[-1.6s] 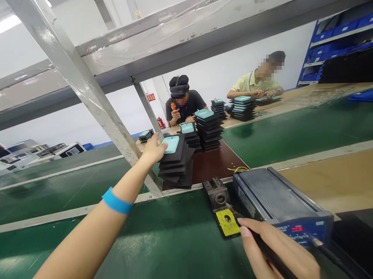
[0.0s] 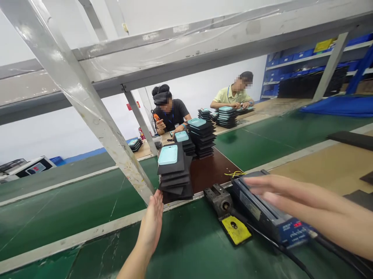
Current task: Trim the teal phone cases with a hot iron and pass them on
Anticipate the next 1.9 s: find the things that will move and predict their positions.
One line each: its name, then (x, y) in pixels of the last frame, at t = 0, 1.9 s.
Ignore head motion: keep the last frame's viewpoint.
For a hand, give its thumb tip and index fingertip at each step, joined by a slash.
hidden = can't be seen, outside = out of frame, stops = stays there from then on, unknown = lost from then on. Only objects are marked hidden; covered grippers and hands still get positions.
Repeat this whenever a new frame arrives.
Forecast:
left hand: (151, 196)/(160, 189) (168, 169)/(174, 166)

